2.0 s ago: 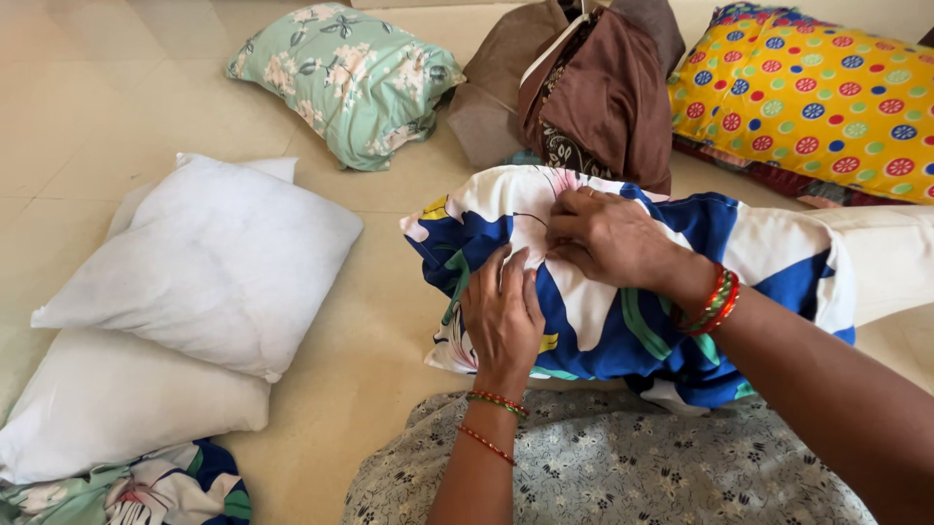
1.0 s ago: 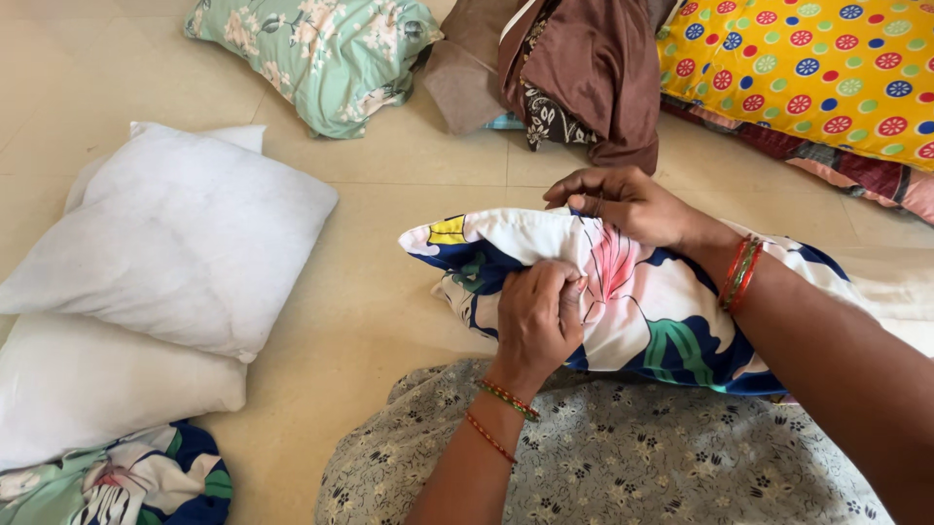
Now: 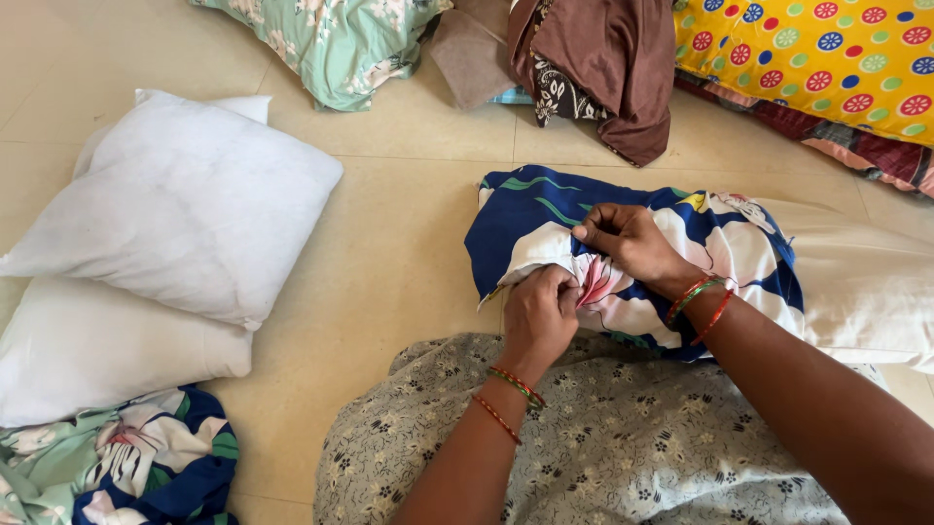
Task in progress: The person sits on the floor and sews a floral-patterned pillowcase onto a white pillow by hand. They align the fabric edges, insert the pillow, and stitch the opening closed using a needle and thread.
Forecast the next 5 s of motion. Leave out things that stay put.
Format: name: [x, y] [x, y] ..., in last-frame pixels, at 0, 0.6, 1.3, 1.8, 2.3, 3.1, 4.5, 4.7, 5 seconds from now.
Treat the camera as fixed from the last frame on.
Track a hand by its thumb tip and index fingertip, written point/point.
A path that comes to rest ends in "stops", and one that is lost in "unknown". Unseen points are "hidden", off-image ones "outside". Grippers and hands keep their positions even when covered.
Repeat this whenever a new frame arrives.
blue floral pillowcase: [642, 270] [631, 276] [624, 278] [625, 276] [620, 273] [621, 254] [608, 254] [579, 247] [571, 229]
long cream-white pillow: [854, 280] [859, 283] [850, 281] [850, 276] [848, 278] [844, 277] [918, 201] [878, 206] [872, 190]
left hand: [578, 289]/[570, 287] [582, 303]/[581, 303] [562, 296]/[556, 297] [596, 323]/[554, 335] [571, 320]/[543, 310] [547, 296]/[540, 297] [547, 178]/[538, 184] [538, 180]/[527, 180] [549, 176]/[504, 171]
right hand: [575, 230]/[586, 241] [595, 255]/[592, 233] [589, 267]/[587, 256] [620, 263]/[625, 262] [590, 258]/[587, 246] [569, 256]/[571, 247] [609, 208]/[577, 165] [564, 199]/[560, 159] [622, 204]/[672, 152]

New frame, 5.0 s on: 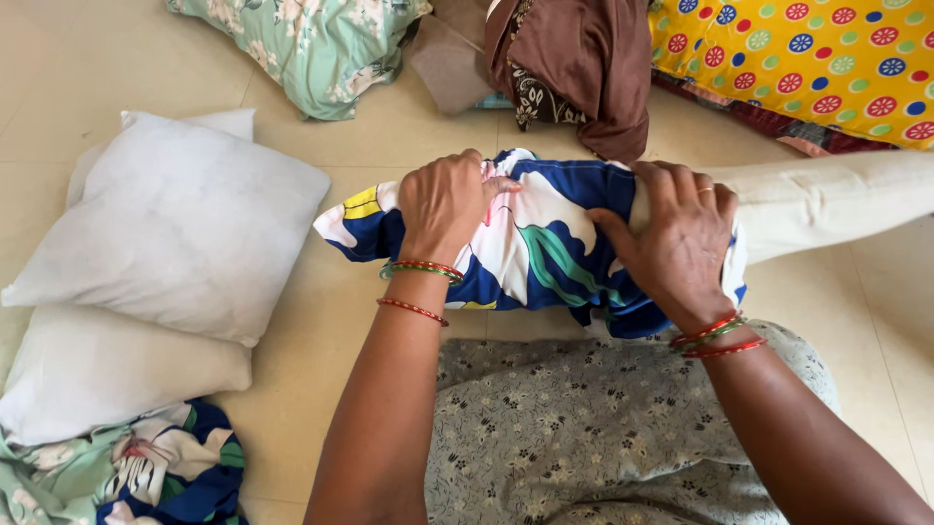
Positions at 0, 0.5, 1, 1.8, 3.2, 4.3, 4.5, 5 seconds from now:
blue floral pillowcase: [540, 236] [537, 219] [550, 219] [598, 196] [648, 220] [638, 239] [640, 258] [654, 178]
long cream-white pillow: [810, 201] [804, 151] [813, 126] [833, 62] [921, 115] hidden hidden [857, 353]
left hand: [519, 185]/[477, 181] [459, 133]/[428, 145] [563, 168]/[501, 128] [578, 164]/[515, 157] [490, 212]/[477, 213] [527, 215]/[471, 201] [564, 208]/[488, 200] [491, 157]/[499, 152]
right hand: [586, 213]/[631, 164] [607, 139]/[618, 130] [639, 118]/[644, 113] [841, 99]/[837, 91] [505, 194]/[487, 179] [590, 217]/[596, 133] [625, 230]/[631, 199] [562, 242]/[544, 204]

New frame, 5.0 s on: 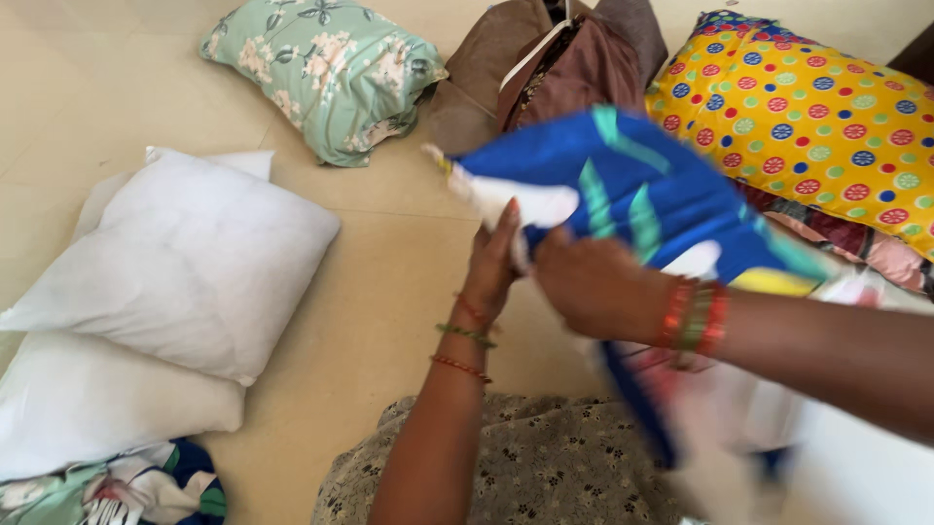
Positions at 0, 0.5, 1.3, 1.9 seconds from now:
blue floral pillowcase: [664, 248] [616, 331] [610, 322] [618, 318]
long cream-white pillow: [861, 437] [700, 453] [677, 444] [676, 455]
left hand: [510, 213]/[515, 208] [481, 307]/[468, 296] [478, 290]/[485, 293] [496, 295]/[495, 285]
right hand: [574, 302]/[559, 263] [508, 281]/[492, 268] [506, 284]/[507, 283] [508, 269]/[507, 265]

